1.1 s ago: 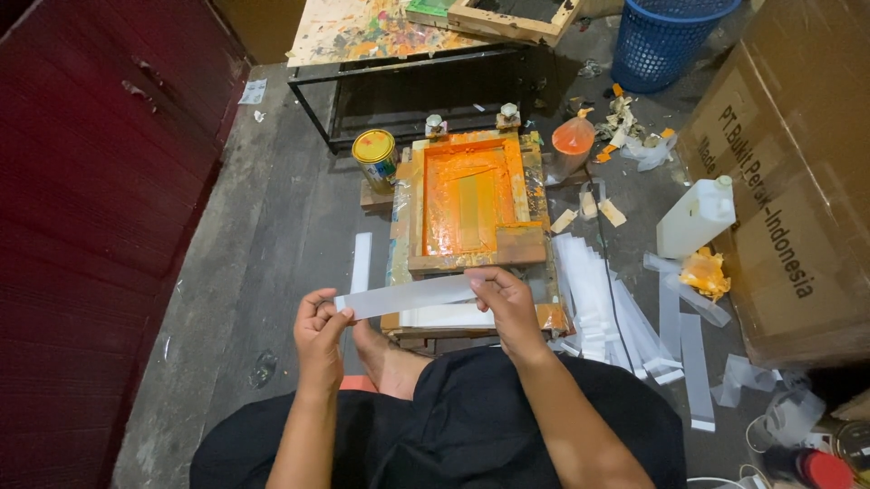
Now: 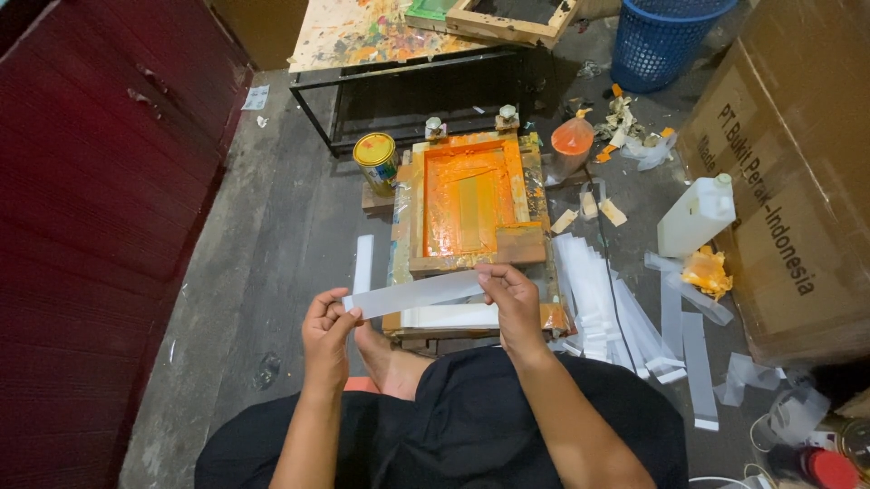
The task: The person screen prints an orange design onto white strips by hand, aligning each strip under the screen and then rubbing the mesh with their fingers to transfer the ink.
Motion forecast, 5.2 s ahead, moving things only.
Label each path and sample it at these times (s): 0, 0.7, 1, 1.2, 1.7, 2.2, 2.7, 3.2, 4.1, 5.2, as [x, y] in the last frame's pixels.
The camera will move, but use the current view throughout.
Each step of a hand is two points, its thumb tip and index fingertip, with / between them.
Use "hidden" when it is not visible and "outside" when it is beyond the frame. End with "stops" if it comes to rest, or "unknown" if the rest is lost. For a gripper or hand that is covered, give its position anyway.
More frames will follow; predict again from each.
translucent white strip: [413, 293] [387, 311] [361, 338] [352, 344] [352, 297] [343, 263] [346, 274] stops
left hand: [358, 310]/[344, 293] [333, 335]/[322, 314] [306, 361]/[305, 343] [304, 357]/[302, 343] [326, 320]/[322, 314] [349, 314]/[350, 304] [350, 315]/[353, 304] [346, 321]/[350, 307] [342, 323]/[342, 318] [337, 329]/[349, 321]
right hand: [480, 275]/[478, 265] [449, 294]/[449, 283] [423, 326]/[419, 320] [408, 335]/[406, 328] [380, 276]/[379, 264] [336, 222]/[331, 219] [350, 232]/[348, 232] [353, 243]/[350, 238] [352, 249]/[349, 236] [354, 251]/[351, 239]

